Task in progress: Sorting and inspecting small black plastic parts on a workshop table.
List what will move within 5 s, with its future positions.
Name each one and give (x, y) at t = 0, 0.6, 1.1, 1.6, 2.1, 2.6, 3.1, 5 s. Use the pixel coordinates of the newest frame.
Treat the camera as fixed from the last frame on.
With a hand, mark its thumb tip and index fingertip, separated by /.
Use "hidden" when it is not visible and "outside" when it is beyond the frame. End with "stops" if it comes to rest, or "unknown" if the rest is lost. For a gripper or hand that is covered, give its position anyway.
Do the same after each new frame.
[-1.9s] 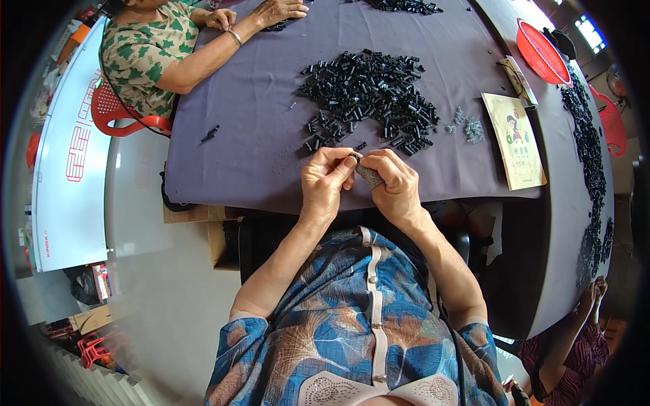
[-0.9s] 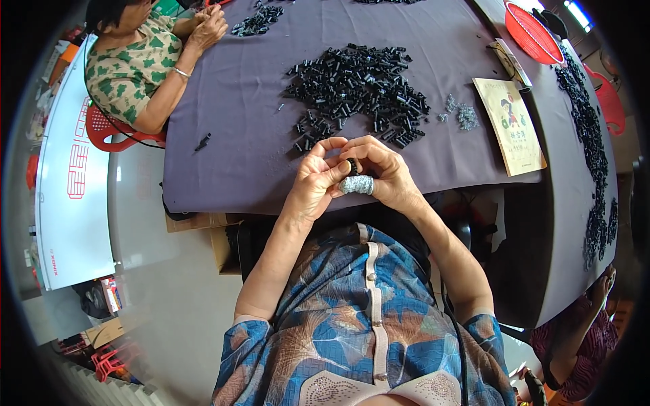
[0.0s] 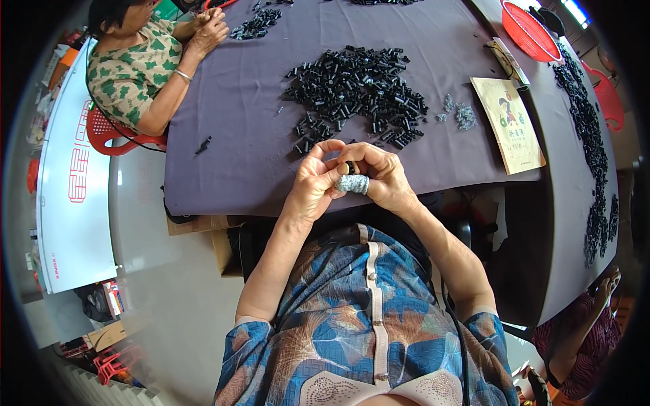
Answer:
small black plastic part: (350, 167) (349, 165) (340, 164) (338, 162) (338, 162) (337, 162) (335, 163) hidden
left hand: (344, 164)/(340, 144) (340, 161)/(336, 141) (333, 160)/(339, 148) (331, 157)/(339, 148) unknown
right hand: (341, 181)/(342, 167) (341, 178)/(338, 159) (446, 122)/(443, 111) (452, 140)/(436, 121) (451, 135)/(440, 118) (448, 134)/(440, 117) (449, 135)/(443, 122) (450, 133)/(448, 123)

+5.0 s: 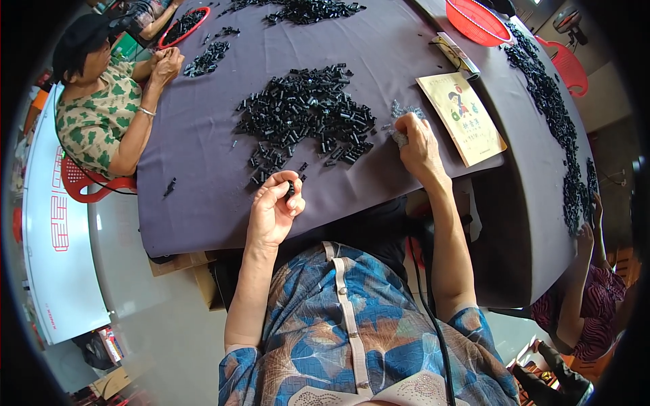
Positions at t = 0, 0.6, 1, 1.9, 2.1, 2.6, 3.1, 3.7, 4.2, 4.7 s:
small black plastic part: hidden hidden (291, 189) (285, 187) (258, 185) hidden hidden hidden hidden hidden
right hand: (403, 138)/(399, 129) (410, 140)/(400, 124) (421, 132)/(408, 115) (402, 135)/(397, 123) (395, 134)/(394, 124) (400, 137)/(392, 118) (397, 138)/(389, 119) (391, 133)/(388, 120) stops

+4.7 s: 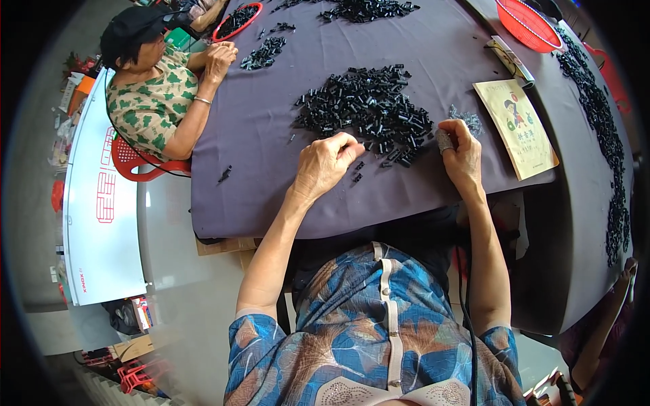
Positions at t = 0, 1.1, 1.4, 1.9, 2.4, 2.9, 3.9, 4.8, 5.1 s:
left hand: (360, 149)/(354, 147) (331, 144)/(330, 138) (357, 177)/(355, 179) (346, 182)/(352, 188) (356, 183)/(352, 195) (355, 187)/(355, 201) (355, 199)/(358, 213) (331, 182)/(338, 184) (333, 181)/(340, 185)
right hand: (447, 141)/(442, 126) (448, 143)/(441, 122) (385, 171)/(380, 163) (365, 201)/(360, 187) (370, 203)/(367, 193) (376, 200)/(366, 193) (363, 211)/(368, 202) (405, 166)/(390, 164) (410, 152)/(397, 144)

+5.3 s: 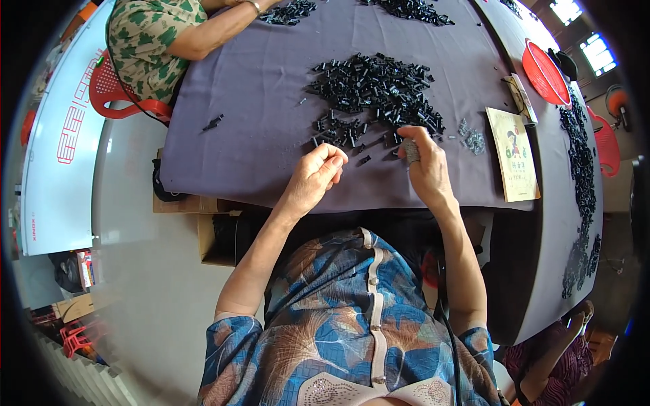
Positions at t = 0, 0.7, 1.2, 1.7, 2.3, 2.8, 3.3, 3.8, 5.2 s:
left hand: (342, 157)/(345, 162) (342, 157)/(346, 164) (347, 150)/(350, 154) (357, 153)/(360, 159) (356, 147)/(357, 164) (359, 162)/(353, 169) (360, 162)/(355, 176) (363, 166)/(360, 179) (354, 164)/(353, 185)
right hand: (416, 148)/(401, 132) (394, 147)/(388, 132) (394, 149)/(389, 133) (372, 178)/(365, 159) (374, 179)/(371, 164) (366, 181)/(365, 167) (363, 181)/(367, 170) (365, 184)/(372, 177) (369, 188)/(362, 172)

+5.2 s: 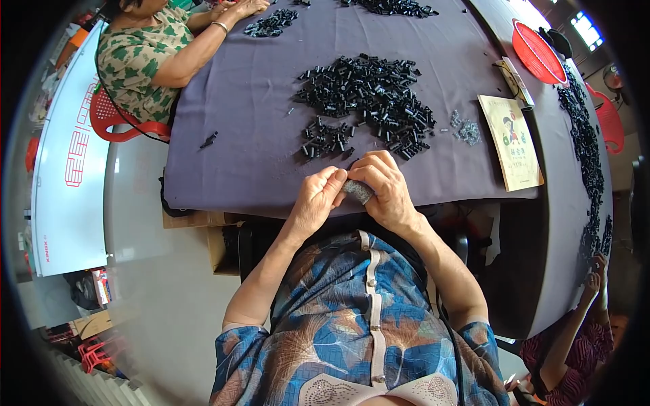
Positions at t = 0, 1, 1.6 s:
left hand: (344, 168)/(346, 188) (344, 166)/(353, 189) (305, 159)/(318, 159)

